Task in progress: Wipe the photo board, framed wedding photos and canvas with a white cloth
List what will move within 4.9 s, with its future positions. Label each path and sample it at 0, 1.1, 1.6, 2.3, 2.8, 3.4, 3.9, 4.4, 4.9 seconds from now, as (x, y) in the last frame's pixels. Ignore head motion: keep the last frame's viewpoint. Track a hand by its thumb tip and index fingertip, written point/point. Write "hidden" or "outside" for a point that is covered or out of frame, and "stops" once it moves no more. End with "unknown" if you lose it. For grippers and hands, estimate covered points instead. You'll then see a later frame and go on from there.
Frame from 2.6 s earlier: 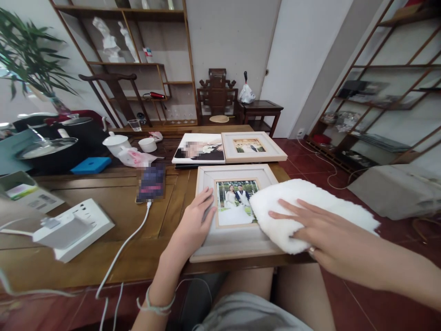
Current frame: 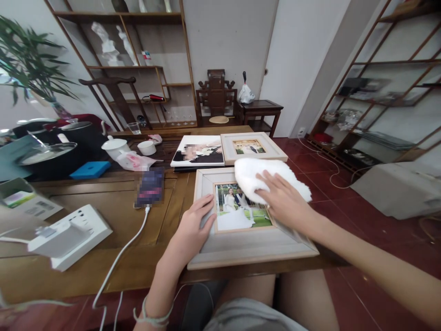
white fluffy cloth: (269, 179) (270, 176) (283, 224) (291, 218) (252, 225) (233, 183) (219, 174) (269, 169) (262, 167)
left hand: (215, 214)/(219, 202) (212, 211)/(219, 202) (212, 211)/(216, 199) (211, 211)/(216, 199) (211, 207)/(217, 198) (210, 209)/(209, 188) (217, 213)/(223, 207) (216, 214)/(220, 206) (215, 214)/(218, 204)
right hand: (273, 203)/(254, 193) (269, 197)/(251, 188) (287, 264)/(260, 255) (292, 261)/(276, 259) (237, 272)/(229, 257) (228, 207)/(216, 199) (229, 191)/(209, 191) (280, 179)/(264, 183) (259, 187)/(248, 184)

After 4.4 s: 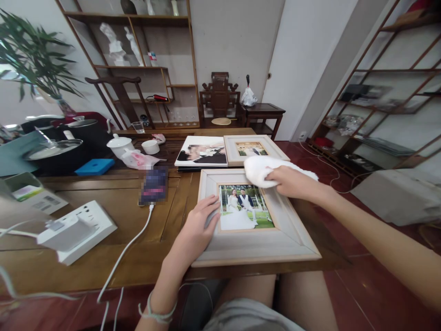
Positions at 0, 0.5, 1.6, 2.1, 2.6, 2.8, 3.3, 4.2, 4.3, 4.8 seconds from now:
white fluffy cloth: (272, 171) (265, 169) (279, 194) (280, 194) (276, 192) (288, 217) (267, 171) (259, 175) (256, 169) (271, 240)
right hand: (283, 182)/(267, 185) (262, 188)/(251, 185) (283, 217)/(266, 208) (283, 218)/(265, 207) (274, 218)/(256, 212) (298, 252)/(270, 248) (262, 187)/(249, 181) (254, 194)/(240, 186) (251, 187)/(237, 179) (279, 275)/(250, 275)

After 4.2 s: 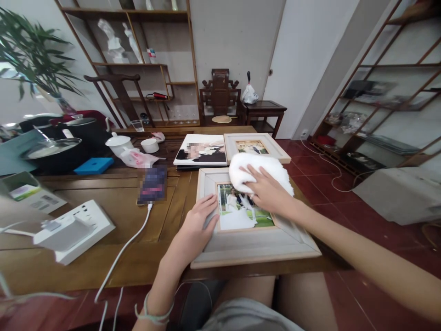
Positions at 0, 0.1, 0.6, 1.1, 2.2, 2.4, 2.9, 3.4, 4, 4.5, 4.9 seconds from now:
white fluffy cloth: (259, 174) (256, 167) (271, 241) (249, 170) (239, 175) (238, 187) (255, 222) (237, 195) (222, 171) (284, 166) (265, 171)
left hand: (218, 214)/(224, 201) (217, 214)/(223, 201) (217, 212)/(221, 201) (217, 212)/(221, 201) (214, 206)/(220, 198) (207, 202)/(213, 200) (212, 205)/(218, 197) (218, 212)/(222, 201) stops
right hand: (254, 194)/(240, 185) (251, 186)/(237, 178) (279, 278)/(249, 277) (251, 192)/(232, 184) (237, 197)/(219, 187) (231, 210)/(212, 200) (267, 259)/(242, 256) unknown

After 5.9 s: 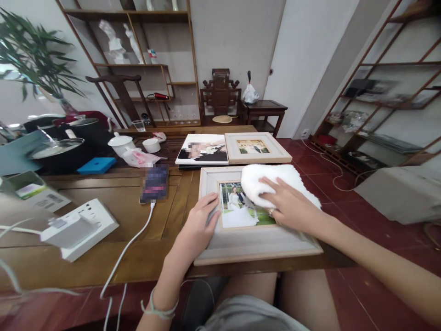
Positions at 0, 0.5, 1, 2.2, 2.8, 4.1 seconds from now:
white fluffy cloth: (276, 187) (290, 213) (254, 235) (268, 182) (266, 188) (308, 205)
left hand: (220, 210)/(222, 199) (218, 209)/(223, 199) (215, 206)/(223, 199) (218, 209)/(222, 199) (218, 209)/(223, 199) (212, 208)/(207, 199)
right hand: (273, 207)/(256, 198) (286, 241)/(268, 233) (231, 281)/(227, 265) (267, 208)/(254, 203) (263, 211)/(244, 199) (322, 230)/(310, 235)

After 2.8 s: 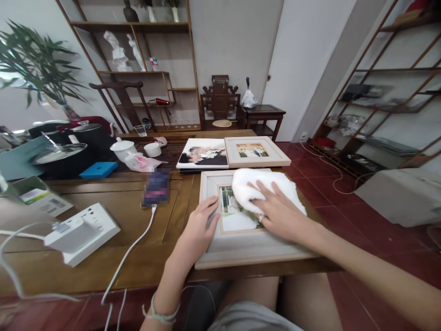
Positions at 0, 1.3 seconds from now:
white fluffy cloth: (266, 191) (307, 208)
left hand: (219, 213)/(224, 202) (213, 212)/(207, 202)
right hand: (263, 214)/(244, 203) (321, 233)/(310, 239)

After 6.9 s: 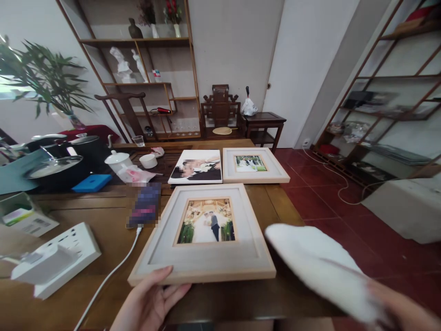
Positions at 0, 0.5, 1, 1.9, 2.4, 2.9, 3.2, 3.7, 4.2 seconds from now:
white fluffy cloth: hidden (289, 233) (285, 226) (287, 224) (288, 224) (275, 186) (269, 197) (280, 259) (270, 194)
framed wedding photo with golden arch: (207, 222) (229, 234) (232, 230) stops
left hand: (174, 270)/(168, 249) (201, 284)/(199, 267) unknown

